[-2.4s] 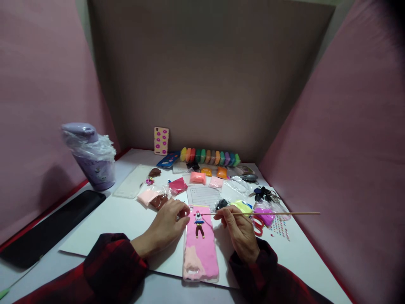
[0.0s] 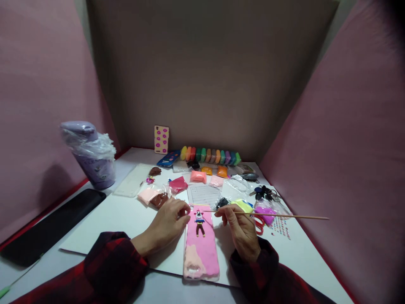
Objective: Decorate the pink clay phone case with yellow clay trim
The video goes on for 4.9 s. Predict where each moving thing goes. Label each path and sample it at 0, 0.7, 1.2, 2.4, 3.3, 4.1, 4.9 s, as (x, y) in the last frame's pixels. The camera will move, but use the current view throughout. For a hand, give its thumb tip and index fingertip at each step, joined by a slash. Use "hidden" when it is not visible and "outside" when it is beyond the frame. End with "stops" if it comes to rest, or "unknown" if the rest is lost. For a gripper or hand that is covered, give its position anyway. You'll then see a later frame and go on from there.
long wooden skewer: (263, 215) (263, 215) (260, 214) (261, 222) (275, 214) (269, 210) (274, 214)
left hand: (186, 215)/(189, 216) (187, 215)/(189, 216) (186, 215)/(189, 216) (186, 215)/(189, 216) (185, 209)/(188, 207) (193, 206)/(191, 204) (192, 206)/(189, 201)
right hand: (227, 209)/(219, 213) (227, 209)/(219, 213) (225, 211)/(216, 215) (227, 203)/(221, 201) (233, 207)/(228, 213) (234, 205)/(226, 209) (236, 207)/(227, 208)

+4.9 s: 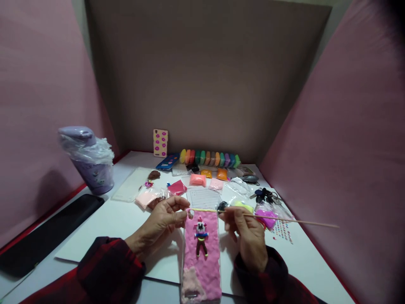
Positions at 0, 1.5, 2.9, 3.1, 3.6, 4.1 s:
long wooden skewer: (275, 219) (286, 225) (284, 227) stops
right hand: (236, 211)/(227, 212) (248, 226)/(235, 229) (246, 227)/(233, 229) (247, 227)/(233, 226) (246, 227)/(233, 229) (248, 225)/(234, 226)

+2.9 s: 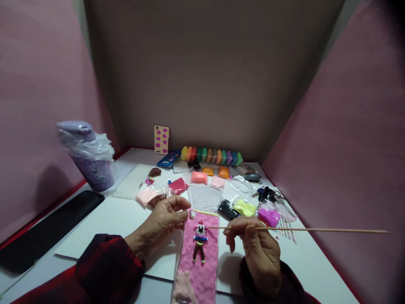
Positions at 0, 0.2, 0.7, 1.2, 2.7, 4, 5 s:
long wooden skewer: (292, 229) (296, 232) (293, 231) (294, 232) (308, 239) (267, 261) (227, 221)
left hand: (191, 212)/(188, 207) (191, 212)/(188, 207) (191, 211)/(188, 207) (191, 211)/(188, 207) (192, 212)/(188, 209) (191, 213)/(188, 209) (191, 218)/(197, 221)
right hand: (250, 227)/(236, 229) (251, 227)/(236, 226) (250, 228)/(236, 229) (251, 225)/(237, 226) (256, 216)/(243, 212) (233, 215)/(224, 209) (214, 224)/(213, 231)

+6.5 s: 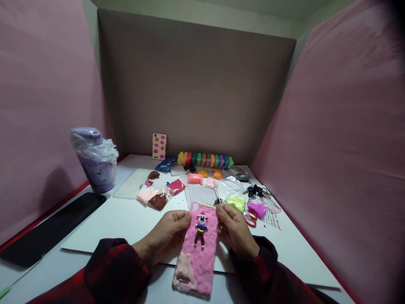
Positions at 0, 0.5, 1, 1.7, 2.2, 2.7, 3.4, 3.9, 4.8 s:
pink clay phone case with cartoon figure: (198, 248) (197, 255) (198, 259) (198, 263) (199, 270) (200, 271) (201, 270) stops
right hand: (218, 205)/(219, 216) (214, 208)/(214, 215) (210, 213)/(210, 219) (215, 208)/(208, 216) (206, 219)/(206, 225) (205, 220)/(206, 226) (206, 220)/(208, 226) (208, 217)/(211, 224) (208, 217)/(212, 225)

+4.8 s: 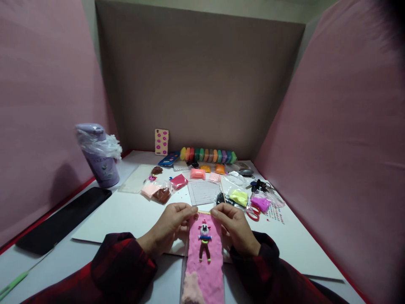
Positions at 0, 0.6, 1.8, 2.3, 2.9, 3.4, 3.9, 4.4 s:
right hand: (211, 210)/(214, 218) (209, 211)/(212, 219) (210, 216)/(208, 214) (215, 213)/(210, 212) (212, 213)/(213, 215) (216, 211)/(212, 212) (214, 212)/(211, 214) (209, 218)/(210, 220)

